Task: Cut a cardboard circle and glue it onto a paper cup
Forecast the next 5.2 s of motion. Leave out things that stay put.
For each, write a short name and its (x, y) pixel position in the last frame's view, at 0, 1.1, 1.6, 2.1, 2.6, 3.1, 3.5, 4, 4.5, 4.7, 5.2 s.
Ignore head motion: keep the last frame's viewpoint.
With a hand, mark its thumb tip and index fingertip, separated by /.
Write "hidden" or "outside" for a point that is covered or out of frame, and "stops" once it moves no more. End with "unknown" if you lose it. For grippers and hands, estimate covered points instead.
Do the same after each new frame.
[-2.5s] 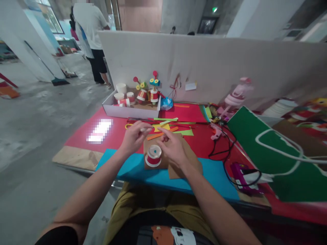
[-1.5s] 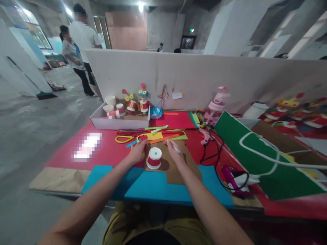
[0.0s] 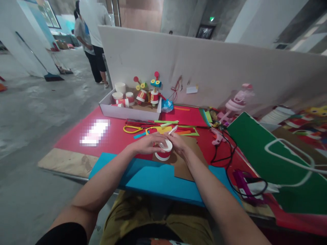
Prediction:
white pen: (173, 131) (162, 128) (168, 128) (178, 131) (185, 137) (188, 145) (189, 151) (186, 158) (184, 162) (183, 165) (179, 170)
right hand: (164, 134)/(163, 138) (157, 136)/(158, 138) (161, 132)/(165, 137) (170, 132)/(171, 138) (178, 135)/(177, 142) (182, 143)/(180, 150) (182, 148)/(179, 152) (181, 155)/(177, 157) (178, 158)/(175, 161) (177, 159)/(174, 162) (173, 163)/(172, 167)

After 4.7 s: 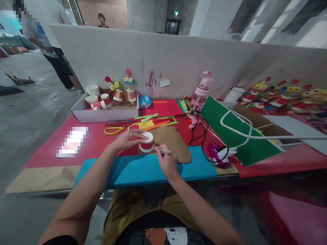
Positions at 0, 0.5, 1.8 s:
white pen: (163, 151) (161, 156) (156, 163)
right hand: (157, 148)/(156, 151) (155, 152)/(155, 156) (149, 159)/(148, 161)

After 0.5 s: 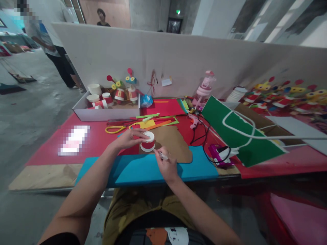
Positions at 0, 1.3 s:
white pen: (162, 156) (157, 163)
right hand: (156, 151)/(156, 155) (150, 159)/(150, 160)

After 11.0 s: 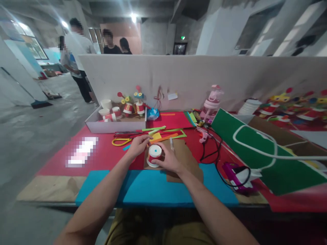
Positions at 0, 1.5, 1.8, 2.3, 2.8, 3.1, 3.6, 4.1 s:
white pen: (172, 144) (172, 144) (172, 144) (162, 146) (164, 142) (167, 147) hidden hidden
brown cardboard sheet: (175, 159) hidden (153, 160) (150, 158) (137, 167) (135, 179) (139, 151) (160, 123)

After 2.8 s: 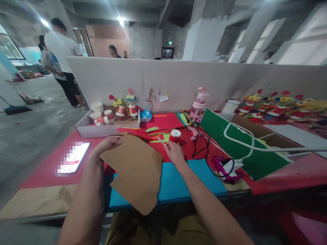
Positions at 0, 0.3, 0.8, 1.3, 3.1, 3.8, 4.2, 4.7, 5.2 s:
red and white paper cup: (175, 137) (175, 137) (175, 137) (175, 137) (175, 137) (175, 137) (175, 137) (177, 133) (168, 129)
brown cardboard sheet: (135, 169) (134, 180) (137, 152) (155, 124) (155, 142) (160, 172) (159, 165) (162, 153) (162, 153)
left hand: (121, 143)/(126, 139) (122, 146)/(126, 142) (109, 138)/(112, 131) (147, 143)/(141, 142) (122, 136)/(120, 132) (135, 151)/(133, 149) (146, 163)/(149, 154) (150, 178)/(157, 167) (157, 171)/(161, 161)

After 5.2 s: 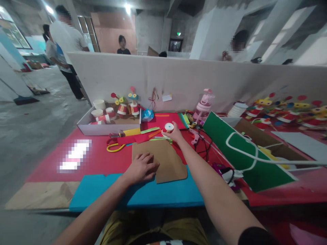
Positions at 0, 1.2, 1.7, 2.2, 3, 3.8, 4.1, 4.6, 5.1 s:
red and white paper cup: (169, 130) (141, 161) (141, 161) (141, 162) stops
white pen: hidden (159, 139) (159, 139) (159, 139) (162, 138) (139, 149) (140, 156) (114, 148) (118, 156)
left hand: (154, 173)/(159, 164) (131, 149)/(132, 151) (132, 149)/(134, 150) (142, 162)/(146, 157) (142, 162)/(145, 151) (142, 162)/(143, 147) (142, 163)/(143, 149) (120, 145)/(123, 145) (127, 152)/(124, 158)
right hand: (163, 134)/(170, 124) (138, 167)/(140, 153) (139, 169)/(140, 154) (146, 160)/(144, 149) (169, 138)/(168, 138) (143, 154)/(135, 148) (143, 161)/(140, 158) (143, 166)/(138, 164) (143, 166)/(138, 164)

